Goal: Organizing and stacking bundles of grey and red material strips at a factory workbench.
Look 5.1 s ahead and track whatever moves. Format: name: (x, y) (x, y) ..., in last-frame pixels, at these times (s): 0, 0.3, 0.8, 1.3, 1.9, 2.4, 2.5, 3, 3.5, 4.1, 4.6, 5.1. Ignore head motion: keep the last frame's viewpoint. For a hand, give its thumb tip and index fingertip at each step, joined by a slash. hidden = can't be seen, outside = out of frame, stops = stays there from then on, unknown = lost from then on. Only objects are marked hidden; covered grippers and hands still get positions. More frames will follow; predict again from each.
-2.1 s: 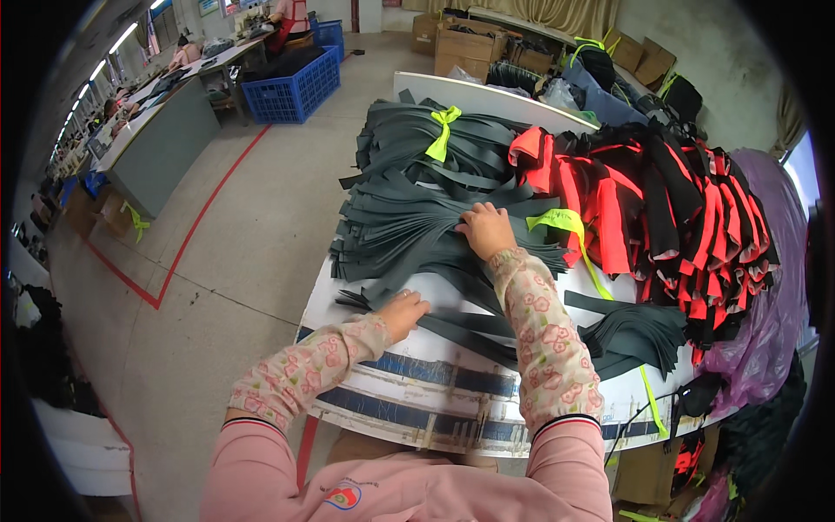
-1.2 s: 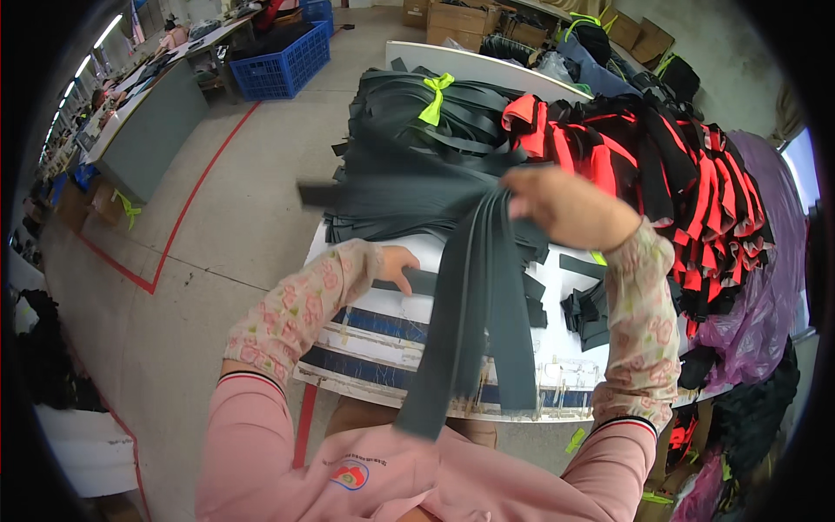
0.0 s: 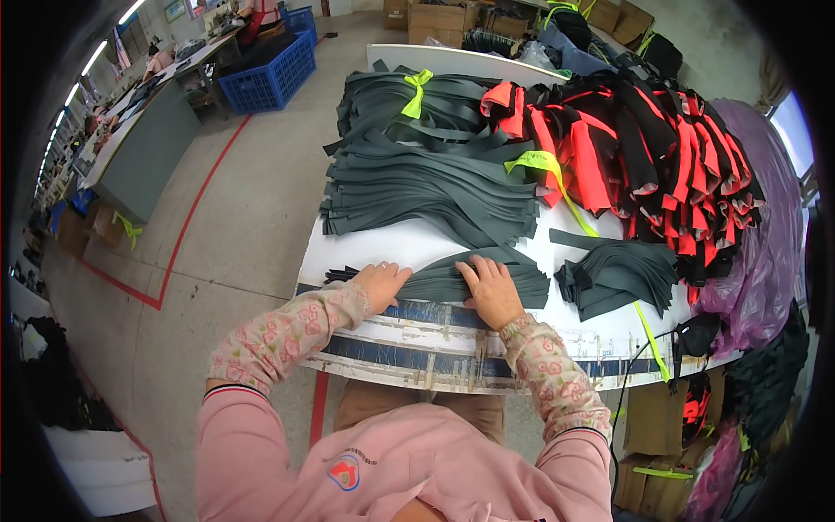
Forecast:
bundle of grey fabric strips: (437, 279) (433, 285) (430, 281) (430, 278) (433, 277) (436, 274) (443, 256) (439, 274) (443, 272) (438, 254) (436, 271) (434, 260)
left hand: (392, 305)/(407, 274) (395, 311)/(403, 275) (375, 303)/(376, 269) (361, 298)/(362, 269) (350, 295)/(346, 257) (347, 287)/(342, 255) (356, 293)/(356, 258) (331, 289)/(333, 260) (343, 288)/(346, 257) (358, 291)/(359, 252) (367, 292)/(360, 250) (365, 289)/(368, 249)
right hand: (469, 301)/(464, 266) (467, 308)/(457, 267) (485, 311)/(486, 274) (499, 308)/(498, 273) (510, 313)/(521, 281) (508, 314)/(520, 280) (504, 318)/(516, 280) (521, 321)/(525, 292) (521, 322)/(527, 291) (520, 321)/(528, 289) (517, 319)/(540, 271) (464, 267)/(511, 210)

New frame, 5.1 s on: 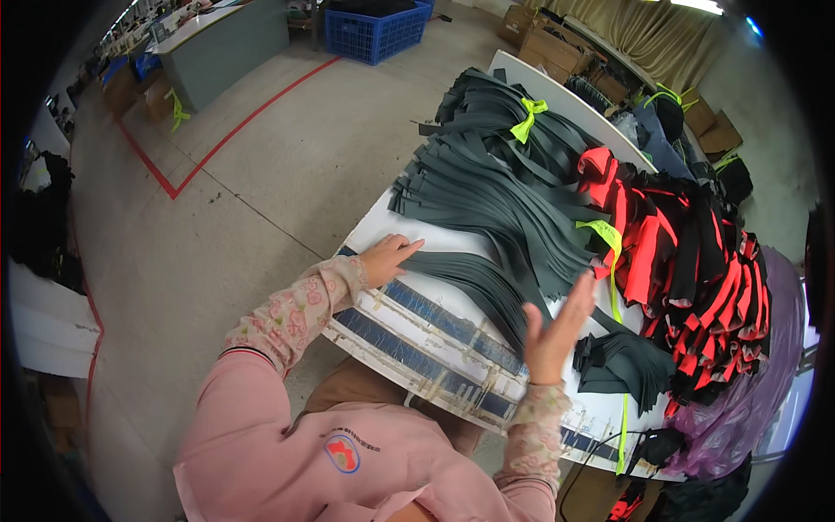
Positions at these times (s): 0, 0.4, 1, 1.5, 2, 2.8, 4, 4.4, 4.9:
bundle of grey fabric strips: (480, 281) (491, 286) (471, 254) (518, 337) (525, 370) (529, 401) (529, 426) (519, 427) (516, 422)
left hand: (402, 278)/(423, 242) (407, 287)/(427, 243) (416, 247)/(421, 195) (538, 394)/(604, 317) (577, 403)/(633, 340) (562, 448)/(616, 391) (560, 456)/(607, 402) (558, 442)/(603, 395) (562, 433)/(611, 383)
right hand: (520, 306)/(583, 277) (416, 289)/(442, 240) (462, 268)/(471, 237) (553, 327)/(530, 263) (694, 393)/(809, 302) unknown

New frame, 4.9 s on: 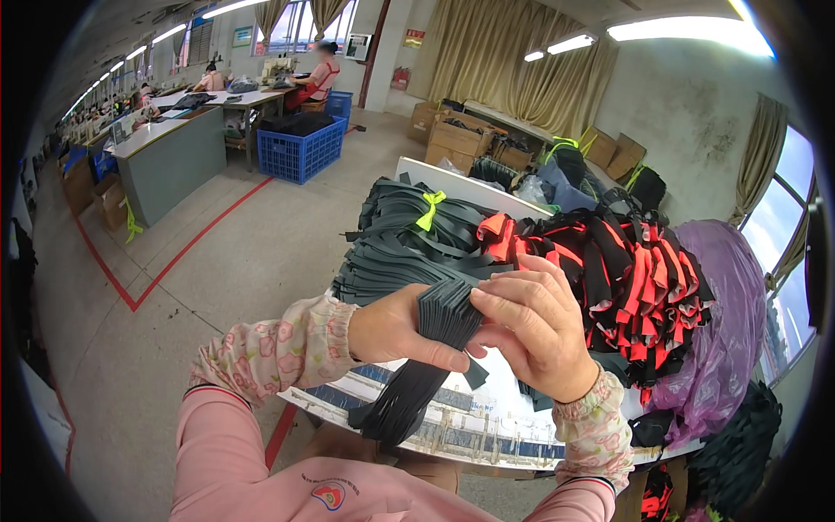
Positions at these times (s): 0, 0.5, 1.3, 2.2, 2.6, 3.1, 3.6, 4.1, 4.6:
bundle of grey fabric strips: (424, 365) (422, 369) (422, 379) (421, 379) (421, 382) (423, 388) (420, 391) (422, 395) (419, 398)
left hand: (463, 371)/(486, 334) (461, 373)/(485, 334) (460, 396)/(482, 365) (461, 397)/(479, 363) (465, 401)/(480, 369) (457, 413)/(480, 376) (460, 413)/(479, 381) (461, 420)/(485, 387) (457, 427)/(480, 394)
right hand: (480, 338)/(478, 295) (475, 347)/(471, 306) (490, 360)/(496, 335) (481, 366)/(484, 329) (483, 369)/(484, 330) (493, 373)/(495, 339) (483, 378)/(474, 329) (491, 380)/(480, 338) (499, 382)/(488, 350)

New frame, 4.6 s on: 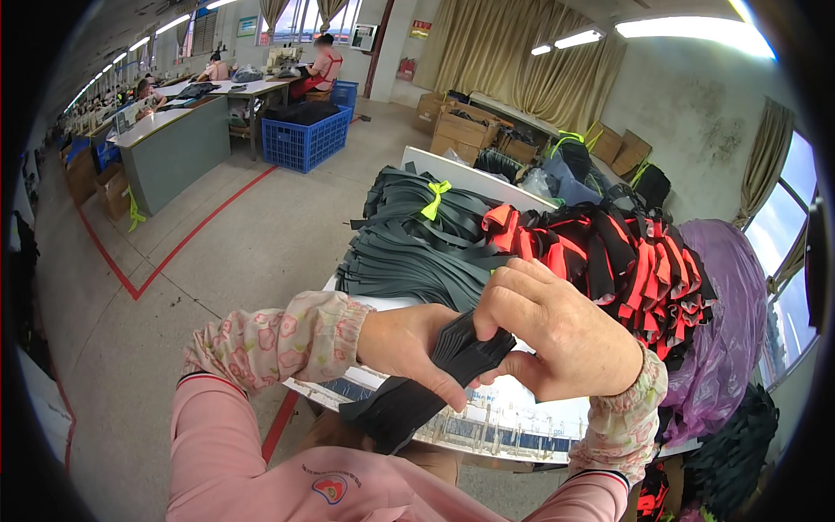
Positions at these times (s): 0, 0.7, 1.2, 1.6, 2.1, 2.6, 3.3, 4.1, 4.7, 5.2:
bundle of grey fabric strips: (425, 384) (424, 384) (423, 382) (427, 378) (433, 375) (404, 322) (400, 362) (387, 371) (393, 361) (393, 362)
left hand: (462, 414)/(486, 381) (466, 409)/(486, 368) (459, 407)/(490, 361) (465, 400)/(484, 361) (468, 408)/(493, 360) (433, 302)/(441, 266) (313, 348)/(325, 323) (324, 364)/(330, 342) (319, 328)/(316, 325) (319, 334)/(309, 320)
right hand: (506, 369)/(496, 335) (486, 380)/(442, 303) (483, 372)/(445, 298) (486, 368)/(448, 295) (482, 356)/(458, 309) (400, 399)/(384, 337) (445, 391)/(450, 368) (476, 410)/(478, 395) (479, 387)/(479, 376) (473, 384)/(477, 380)

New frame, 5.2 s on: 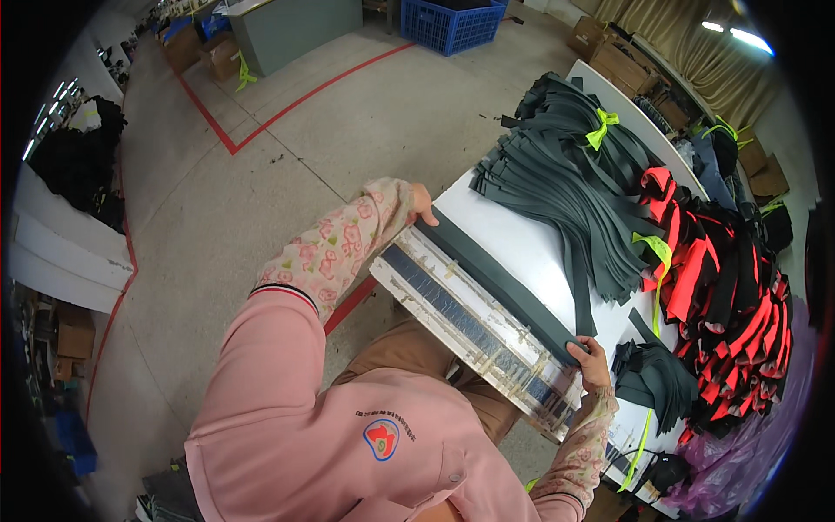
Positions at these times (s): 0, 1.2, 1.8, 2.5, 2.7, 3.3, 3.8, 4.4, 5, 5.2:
white tailor's chalk: hidden hidden hidden hidden (588, 397) (588, 397) (594, 390) (576, 344) (482, 256) (480, 256)
left hand: (433, 228)/(425, 209) (432, 211)/(416, 205) (443, 197)/(438, 219) (444, 242)/(455, 230) (455, 263)/(466, 258) (444, 248)/(451, 248) (448, 249)/(455, 251) (451, 254)/(460, 252) (457, 262)/(458, 259) (458, 262)/(458, 258)
right hand: (570, 345)/(573, 341) (590, 344)/(596, 338) (583, 349)/(580, 345) (552, 357)/(582, 338) (522, 355)/(547, 330) (515, 339)/(536, 324) (580, 390)/(593, 384) (569, 348)/(573, 351) (483, 262)/(490, 255) (480, 264)/(489, 256)

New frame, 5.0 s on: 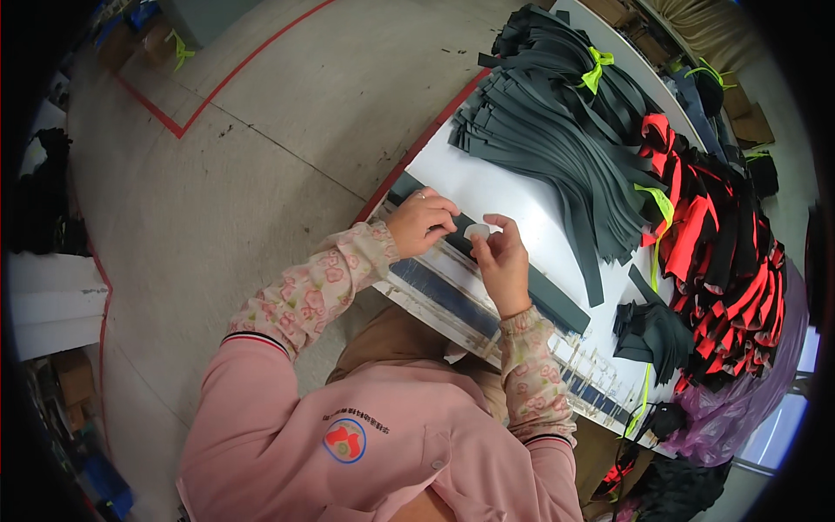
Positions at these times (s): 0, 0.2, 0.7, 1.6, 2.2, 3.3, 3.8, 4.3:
bundle of grey fabric strips: (485, 251) (485, 252) (485, 252) (488, 251) (494, 257) (512, 271) (491, 252) (495, 257)
white tailor's chalk: (476, 234) (474, 233) (468, 233) (555, 300) (552, 301) (465, 234) (529, 270) (549, 301)
left hand: (444, 234)/(446, 232) (445, 235)/(445, 231) (444, 233)/(444, 231) (434, 230)/(436, 226) (432, 229)/(434, 223) (445, 227)/(450, 215) (447, 227)/(452, 216) (440, 232)/(446, 215)
right hand: (476, 236)/(483, 226) (472, 237)/(482, 226) (465, 235)/(476, 228) (551, 303)/(559, 298) (543, 302)/(551, 296) (461, 236)/(467, 228) (534, 270)/(537, 265) (544, 303)/(550, 298)

